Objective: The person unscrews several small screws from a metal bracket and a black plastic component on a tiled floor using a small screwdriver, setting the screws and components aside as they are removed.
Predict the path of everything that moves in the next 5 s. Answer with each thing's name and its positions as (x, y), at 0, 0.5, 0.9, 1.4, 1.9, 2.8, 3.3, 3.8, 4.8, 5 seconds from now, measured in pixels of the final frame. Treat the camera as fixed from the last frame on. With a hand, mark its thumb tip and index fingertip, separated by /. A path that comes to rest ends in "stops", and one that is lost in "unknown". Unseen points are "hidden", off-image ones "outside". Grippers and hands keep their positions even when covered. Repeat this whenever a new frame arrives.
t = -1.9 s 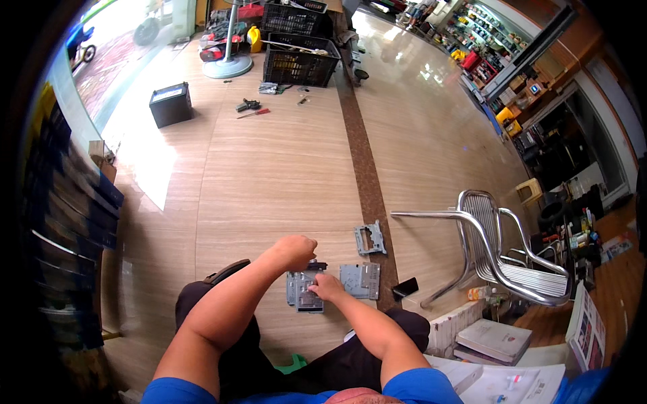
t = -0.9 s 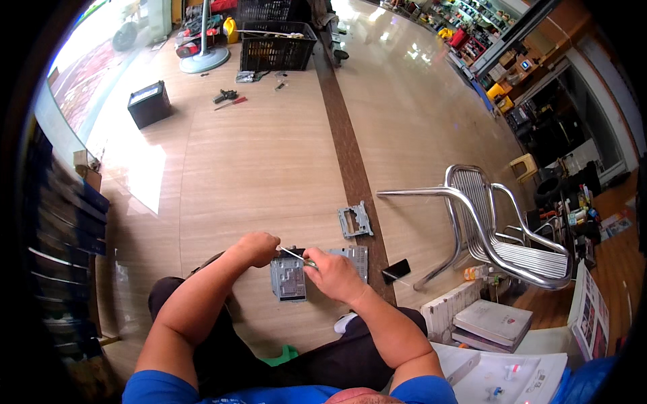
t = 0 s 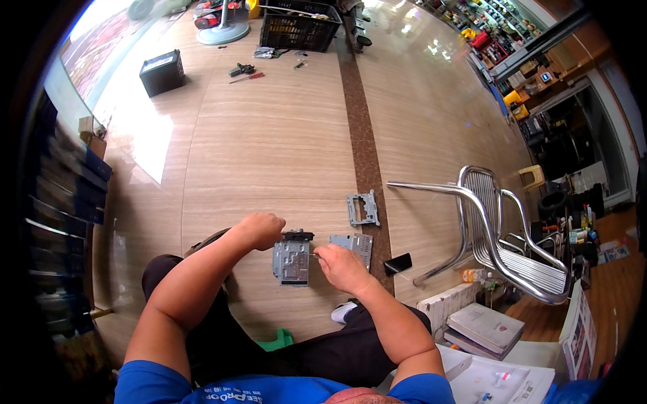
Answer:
small green-handled screwdriver: (314, 255) (315, 251) (310, 260) (302, 262) (301, 261) hidden hidden (298, 259) stops
left hand: (280, 238)/(274, 232) (281, 234)/(279, 227) (282, 234)/(277, 227) (283, 235)/(278, 228) (282, 234)/(278, 227) (286, 238)/(280, 229) (289, 245)/(283, 236) (289, 243)/(282, 235) (290, 248)/(286, 239) unknown
right hand: (320, 260)/(319, 255) (323, 258)/(322, 257) (320, 265)/(315, 260) (314, 269)/(306, 262) (310, 268)/(304, 260) (309, 268)/(307, 264) (301, 266)/(302, 263) (298, 263)/(296, 258) stops

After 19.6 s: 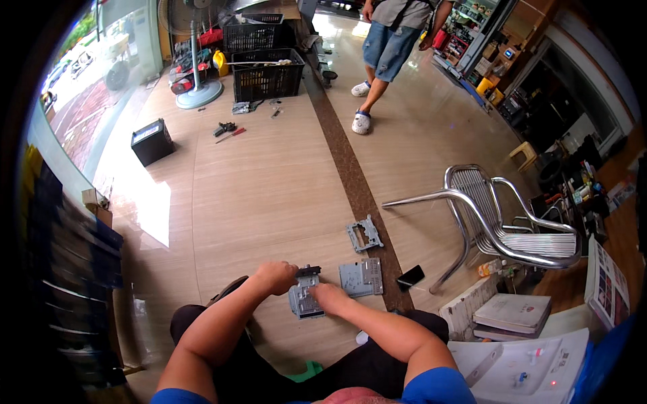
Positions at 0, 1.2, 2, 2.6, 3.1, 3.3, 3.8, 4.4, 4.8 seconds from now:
small green-handled screwdriver: hidden hidden hidden (310, 297) (310, 300) (311, 298) (312, 298) (300, 270) (309, 285)
left hand: (296, 285)/(290, 279) (288, 283)/(286, 272) outside outside outside outside outside outside outside
right hand: (314, 296)/(313, 297) (307, 295)/(306, 295) (306, 308)/(305, 304) (314, 304)/(314, 295) (316, 305)/(314, 298) (319, 304)/(316, 296) (320, 303)/(316, 294) (308, 277)/(310, 265) (310, 290)/(312, 279)

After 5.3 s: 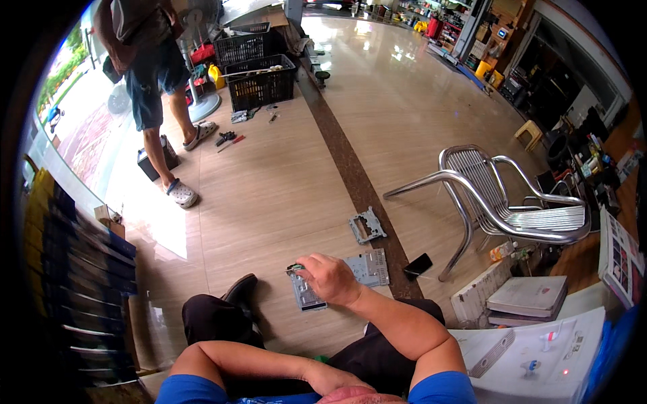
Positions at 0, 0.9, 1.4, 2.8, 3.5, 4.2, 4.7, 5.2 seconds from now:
left hand: outside outside outside outside/(377, 400) outside outside/(374, 402) outside outside
right hand: (300, 274)/(301, 263) (287, 273)/(288, 263) (288, 271)/(287, 261) (295, 271)/(296, 261) (299, 271)/(300, 261) stops

